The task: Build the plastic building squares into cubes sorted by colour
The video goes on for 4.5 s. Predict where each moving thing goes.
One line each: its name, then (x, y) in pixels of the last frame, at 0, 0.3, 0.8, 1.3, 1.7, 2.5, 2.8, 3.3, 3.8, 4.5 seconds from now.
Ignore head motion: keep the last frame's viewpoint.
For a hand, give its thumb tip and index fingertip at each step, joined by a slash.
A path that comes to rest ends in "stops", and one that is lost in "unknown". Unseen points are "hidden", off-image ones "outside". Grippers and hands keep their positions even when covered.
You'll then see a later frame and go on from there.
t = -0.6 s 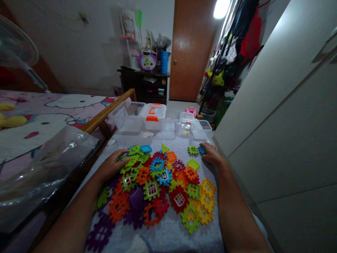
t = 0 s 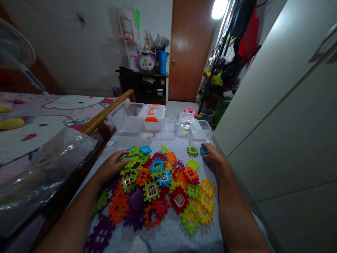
orange building square: (191, 175) (191, 175) (191, 175) (191, 175) (191, 175) (189, 174) (196, 169) (199, 172) stops
right hand: (206, 156)/(201, 145) (203, 153)/(205, 142) (201, 153)/(206, 142) (194, 156)/(191, 143) (195, 156)/(191, 146) (187, 179)/(186, 168) (196, 175)/(193, 160) (200, 153)/(197, 145) (195, 153)/(192, 143) (194, 154)/(192, 142)

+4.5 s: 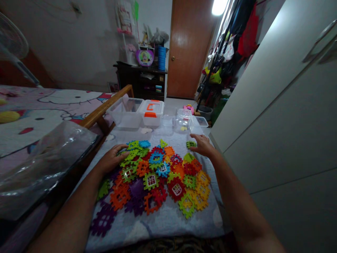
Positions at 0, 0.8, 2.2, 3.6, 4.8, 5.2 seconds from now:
orange building square: (195, 165) hidden (198, 158) (180, 144) stops
right hand: (192, 148)/(190, 137) (182, 166)/(176, 163) (197, 162)/(196, 155) (181, 150)/(179, 142) (181, 149)/(180, 141) (168, 148)/(159, 140)

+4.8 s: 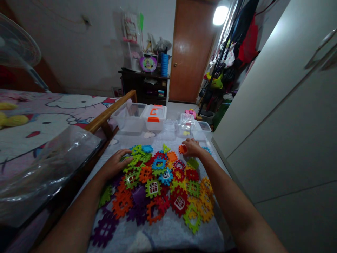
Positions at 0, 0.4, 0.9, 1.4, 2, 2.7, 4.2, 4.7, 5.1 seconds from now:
green triangle piece: (165, 148) (165, 148) (167, 151) (165, 157) (161, 166) stops
blue cut-out square: (159, 164) (159, 164) (159, 164) (160, 155) (165, 156) (165, 155) (185, 166) stops
right hand: (184, 154)/(182, 146) (170, 153)/(162, 145) (171, 156)/(163, 150) (166, 163)/(157, 160) (175, 168)/(170, 155) (169, 162)/(168, 153) (171, 151)/(169, 150) (194, 169)/(191, 167) (186, 172)/(181, 160)

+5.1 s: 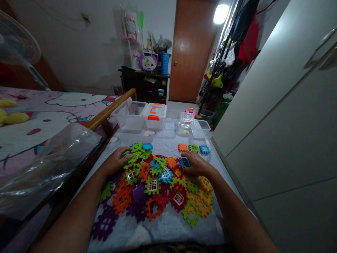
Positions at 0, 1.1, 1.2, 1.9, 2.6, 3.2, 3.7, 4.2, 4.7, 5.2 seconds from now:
blue cut-out square: (184, 162) (204, 146) (205, 147) (204, 148) (202, 147) hidden hidden (206, 147) stops
right hand: (185, 170)/(180, 157) (206, 151)/(202, 142) (208, 151)/(204, 143) (206, 154)/(201, 146) (200, 152)/(197, 139) (194, 154)/(190, 146) (194, 154)/(189, 145) (184, 153)/(183, 147) stops

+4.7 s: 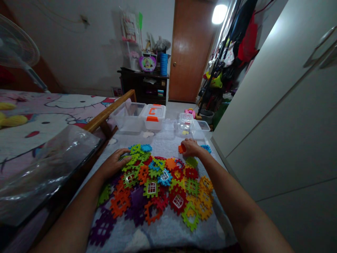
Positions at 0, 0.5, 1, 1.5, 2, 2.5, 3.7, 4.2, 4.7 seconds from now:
orange building square: (170, 164) (170, 164) (170, 164) (172, 157) (171, 150) (183, 141) (181, 148) stops
right hand: (184, 154)/(183, 148) (183, 154)/(182, 148) (176, 160)/(171, 153) (174, 154)/(169, 154) (172, 154)/(169, 146) (183, 145)/(181, 136) (183, 153)/(178, 142) (196, 155)/(193, 153) (190, 156)/(187, 150)

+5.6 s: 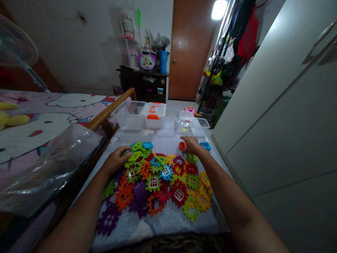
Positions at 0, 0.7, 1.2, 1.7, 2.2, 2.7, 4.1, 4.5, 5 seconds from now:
solid lime green square: (192, 159) (192, 159) (192, 159) (199, 161) stops
green window square: (192, 181) (192, 181) (192, 181) (192, 181) (192, 181) (190, 180) (182, 167) stops
right hand: (183, 149)/(181, 139) (201, 164)/(192, 158) (199, 162)/(196, 163) (203, 158)/(201, 156) (193, 173)/(192, 170) (194, 192)/(194, 190) (193, 175)/(191, 176) (191, 175)/(187, 167) (182, 182)/(181, 179)

